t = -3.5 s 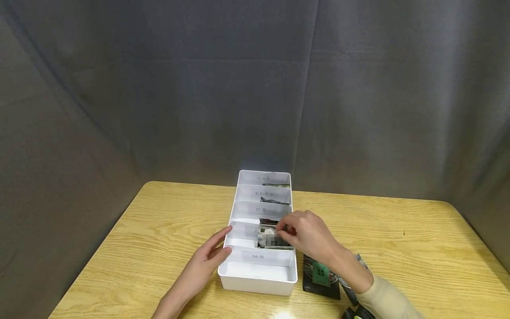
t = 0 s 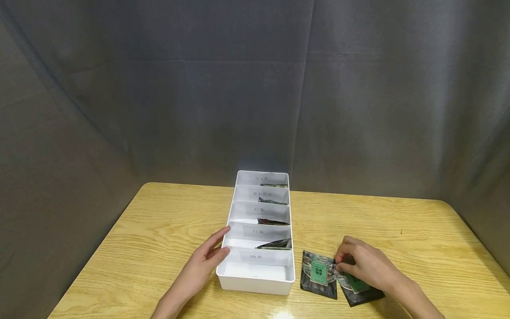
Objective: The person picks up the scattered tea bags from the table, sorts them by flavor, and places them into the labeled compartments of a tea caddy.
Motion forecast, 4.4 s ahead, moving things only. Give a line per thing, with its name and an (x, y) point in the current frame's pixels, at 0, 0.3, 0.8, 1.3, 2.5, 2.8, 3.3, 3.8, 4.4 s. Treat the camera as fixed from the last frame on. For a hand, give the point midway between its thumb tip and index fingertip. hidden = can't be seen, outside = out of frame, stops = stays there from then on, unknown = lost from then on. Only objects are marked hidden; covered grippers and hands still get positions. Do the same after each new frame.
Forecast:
dark tea bag with green label: (356, 284) (358, 282) (356, 280) (343, 260) (271, 256) (263, 264) (253, 275) (255, 276) (266, 275)
right hand: (331, 260) (335, 256) (335, 251) (329, 238) (265, 243) (256, 252) (255, 270) (260, 273) (293, 250)

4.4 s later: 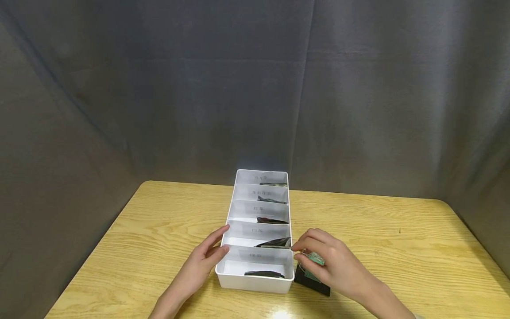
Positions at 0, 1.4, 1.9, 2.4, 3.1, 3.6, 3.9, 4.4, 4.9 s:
dark tea bag with green label: (313, 270) (315, 270) (314, 269) (320, 265) (320, 247) (311, 241) (295, 243) (269, 254) (263, 269)
right hand: (292, 249) (318, 254) (321, 256) (325, 246) (330, 234) (321, 229) (309, 231) (284, 242) (275, 261)

